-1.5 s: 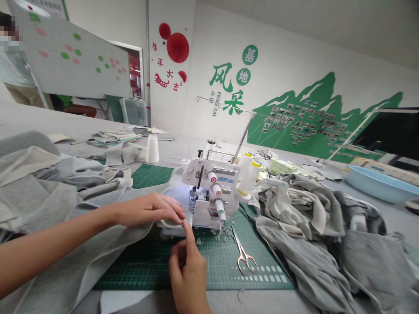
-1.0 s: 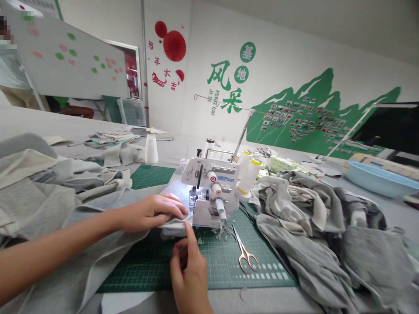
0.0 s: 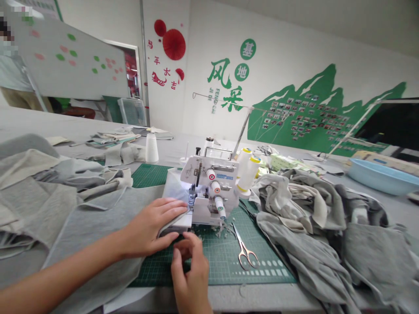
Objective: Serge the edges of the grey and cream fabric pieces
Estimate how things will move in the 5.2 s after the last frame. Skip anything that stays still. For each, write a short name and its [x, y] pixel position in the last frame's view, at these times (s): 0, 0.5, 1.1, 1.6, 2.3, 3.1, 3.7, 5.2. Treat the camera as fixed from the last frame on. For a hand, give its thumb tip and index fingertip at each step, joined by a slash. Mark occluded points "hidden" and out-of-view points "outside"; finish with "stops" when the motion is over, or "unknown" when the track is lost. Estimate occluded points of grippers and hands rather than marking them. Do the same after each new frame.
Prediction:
grey fabric piece: [115, 222] [117, 229] [121, 236] [124, 236] [127, 235] [132, 231] [135, 228] [147, 220]
left hand: [175, 232]/[190, 211] [179, 239]/[192, 212] [180, 242]/[190, 217] [179, 249]/[192, 224] [179, 246]/[191, 218] [178, 245]/[189, 219] [184, 234]/[189, 209] [180, 237]/[187, 211]
right hand: [178, 252]/[181, 233] [163, 245]/[158, 268] [175, 249]/[170, 263] [187, 248]/[177, 260] [175, 250]/[168, 243] [173, 252]/[166, 254] [171, 255]/[168, 261] [173, 257]/[167, 262]

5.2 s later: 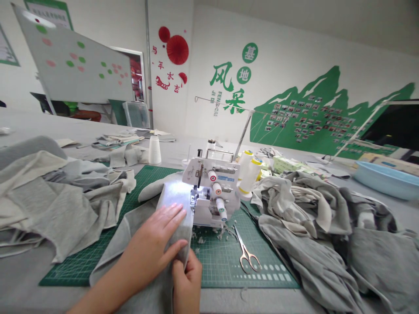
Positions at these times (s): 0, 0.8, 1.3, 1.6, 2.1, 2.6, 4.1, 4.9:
grey fabric piece: [149, 220] [153, 231] [155, 218] [156, 213] [159, 211] [159, 210] [167, 200] [166, 194]
left hand: [181, 238]/[188, 212] [190, 224]/[188, 201] [174, 256]/[183, 229] [175, 247]/[183, 221] [176, 239]/[183, 216] [181, 236]/[185, 213] [173, 235]/[189, 224] [174, 221]/[186, 220]
right hand: [174, 258]/[168, 262] [175, 263]/[168, 265] [172, 256]/[164, 258] [173, 255]/[165, 263] [175, 252]/[164, 252] [178, 251]/[172, 249] [176, 246]/[160, 256] [154, 269]/[154, 253]

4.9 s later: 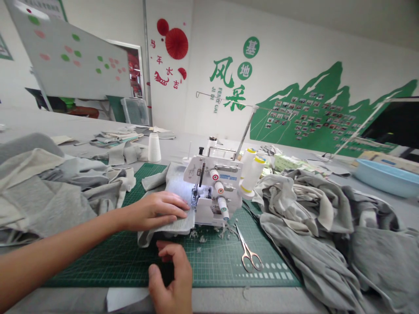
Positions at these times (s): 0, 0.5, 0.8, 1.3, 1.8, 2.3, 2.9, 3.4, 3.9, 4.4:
grey fabric piece: [167, 194] [166, 191] [165, 193] [159, 197] [152, 202] [148, 222] [156, 227] [157, 227] [160, 219] [160, 217]
left hand: [175, 221]/[187, 220] [178, 217]/[189, 217] [177, 215]/[190, 214] [178, 213]/[192, 213] [180, 213]/[192, 208] [187, 232]/[193, 205] [189, 242]/[193, 209] [188, 234]/[189, 203] [179, 246]/[188, 228] [181, 239]/[190, 222]
right hand: [155, 270]/[155, 254] [136, 273]/[152, 224] [132, 281]/[148, 228] [131, 274]/[146, 225] [146, 274]/[155, 237] [177, 268]/[168, 251] [185, 254]/[190, 257] [177, 273]/[172, 270] [170, 284]/[162, 273] [174, 276]/[174, 260]

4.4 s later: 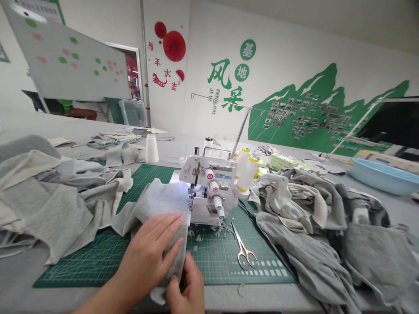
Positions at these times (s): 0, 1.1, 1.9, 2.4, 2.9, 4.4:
grey fabric piece: [156, 216] [156, 210] [158, 205] [162, 206] [162, 204] [159, 195]
left hand: [177, 237]/[185, 220] [184, 225]/[187, 209] [181, 224]/[186, 209] [167, 254]/[181, 239] [170, 240]/[184, 227] [173, 226]/[187, 212]
right hand: [170, 274]/[170, 259] [170, 283]/[165, 271] [169, 276]/[165, 277] [168, 267]/[163, 272] [169, 267]/[160, 277] [168, 269]/[158, 268]

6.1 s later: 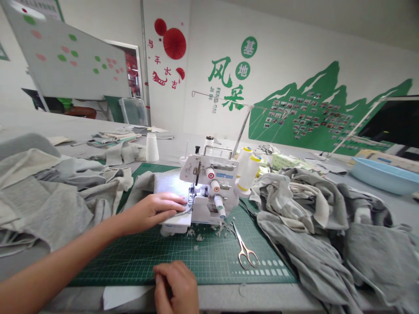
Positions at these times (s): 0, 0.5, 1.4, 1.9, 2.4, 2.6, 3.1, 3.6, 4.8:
grey fabric piece: [157, 188] [156, 190] [149, 203] [145, 210] [144, 213] [143, 214] [145, 220] [144, 225] [145, 226]
left hand: [176, 212]/[187, 212] [172, 222]/[187, 211] [189, 242]/[191, 213] [199, 239]/[194, 211] [189, 235]/[188, 217] [190, 235]/[191, 217] [179, 246]/[186, 220] [176, 243]/[184, 218] [181, 233]/[188, 212]
right hand: [161, 277]/[150, 276] [161, 276]/[149, 276] [163, 282]/[149, 275] [162, 290]/[150, 273] [164, 253]/[170, 232] [164, 239]/[159, 245] [172, 248]/[166, 255] [171, 254]/[168, 238] [173, 256]/[174, 237]

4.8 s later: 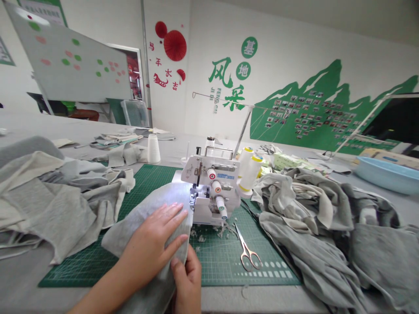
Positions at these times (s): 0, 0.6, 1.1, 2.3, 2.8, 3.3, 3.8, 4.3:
grey fabric piece: [147, 227] [148, 224] [150, 222] [154, 219] [158, 219] [159, 218] [160, 213] [160, 211]
left hand: [183, 234]/[189, 213] [180, 250]/[189, 226] [181, 259]/[189, 227] [183, 241]/[190, 216] [172, 268]/[181, 234] [178, 257]/[184, 227] [178, 245]/[185, 216] [178, 240]/[184, 216]

